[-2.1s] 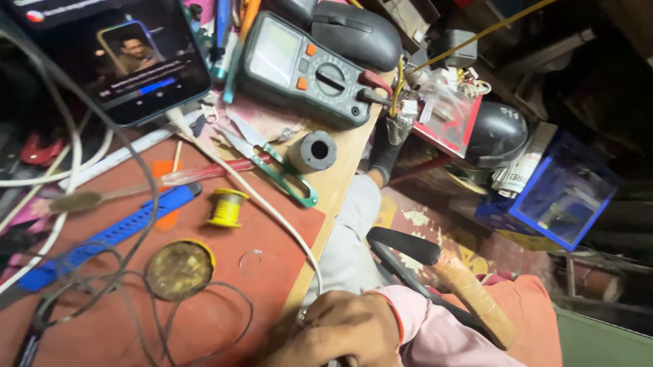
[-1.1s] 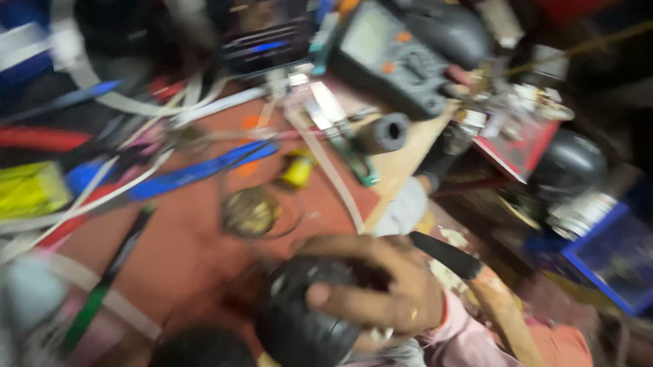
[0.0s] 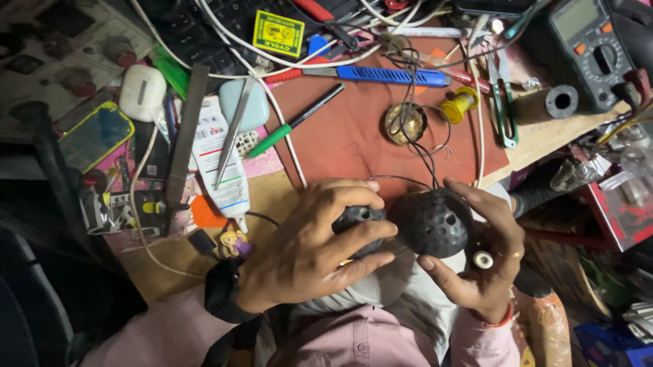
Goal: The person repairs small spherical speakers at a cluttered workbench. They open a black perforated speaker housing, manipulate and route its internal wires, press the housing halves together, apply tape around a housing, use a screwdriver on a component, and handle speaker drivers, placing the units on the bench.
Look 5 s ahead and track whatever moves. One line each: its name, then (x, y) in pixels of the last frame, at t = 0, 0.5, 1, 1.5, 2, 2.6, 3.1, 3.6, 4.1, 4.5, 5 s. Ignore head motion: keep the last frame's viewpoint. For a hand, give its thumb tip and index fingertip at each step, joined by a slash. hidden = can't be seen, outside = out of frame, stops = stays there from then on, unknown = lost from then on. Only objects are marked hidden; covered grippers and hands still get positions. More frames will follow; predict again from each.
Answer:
black dimpled spherical speaker: (357, 229) (356, 230) (358, 231) (357, 233) (354, 232) (355, 232) (358, 233) (357, 227) (344, 204) (326, 160) (332, 163)
black dimpled spherical speaker: (435, 223) (434, 225) (434, 228) (431, 229) (431, 231) (432, 231) (434, 228) (435, 225) (420, 208) (411, 172) (408, 186)
left hand: (389, 260)/(389, 229) (388, 264)/(392, 233) (387, 265)/(393, 232) (384, 258)/(391, 230) (382, 259)/(388, 230) (383, 260)/(388, 231) (385, 260)/(389, 230) (384, 259)/(384, 212) (377, 240)/(365, 175) (354, 173)/(331, 126) (330, 190)/(332, 141)
right hand: (413, 257)/(469, 198) (418, 250)/(448, 195) (417, 254)/(450, 199) (418, 262)/(437, 205) (419, 266)/(439, 209) (418, 260)/(452, 204) (418, 254)/(453, 198) (418, 251)/(457, 198) (400, 225)/(440, 174) (400, 172)/(429, 133) (426, 196)/(438, 150)

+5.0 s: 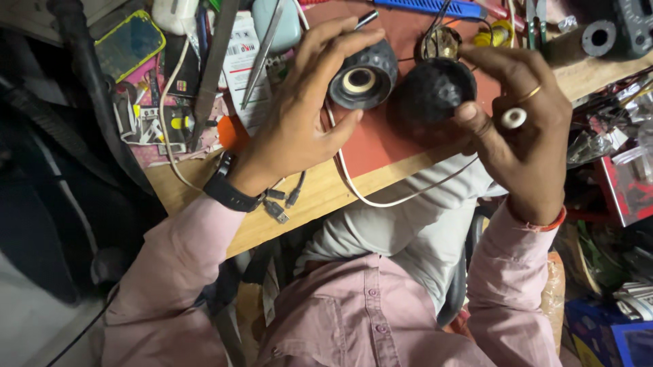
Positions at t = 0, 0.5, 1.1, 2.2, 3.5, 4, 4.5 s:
black dimpled spherical speaker: (362, 73) (363, 73) (361, 75) (361, 75) hidden hidden (382, 89)
black dimpled spherical speaker: (437, 94) (437, 77) (433, 82) (464, 71) (460, 90) (470, 72) (446, 92)
left hand: (355, 109)/(368, 42) (355, 114)/(361, 41) (349, 116)/(361, 45) (353, 115)/(336, 45) unknown
right hand: (454, 100)/(470, 57) (463, 49)/(468, 35) (456, 71)/(447, 34) (500, 44)/(495, 61) (497, 104)/(512, 71) (510, 78)/(503, 82) (486, 89)/(484, 60)

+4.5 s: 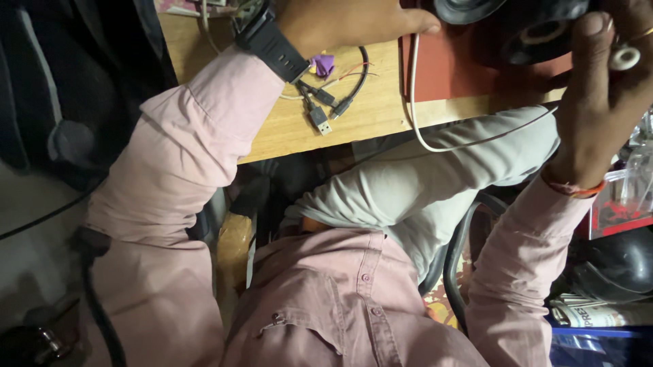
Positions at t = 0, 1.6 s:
black dimpled spherical speaker: (467, 8) outside
black dimpled spherical speaker: (541, 28) (578, 12)
left hand: (431, 26)/(396, 14) (439, 13)/(413, 13)
right hand: (595, 29)/outside (530, 71)/(573, 38)

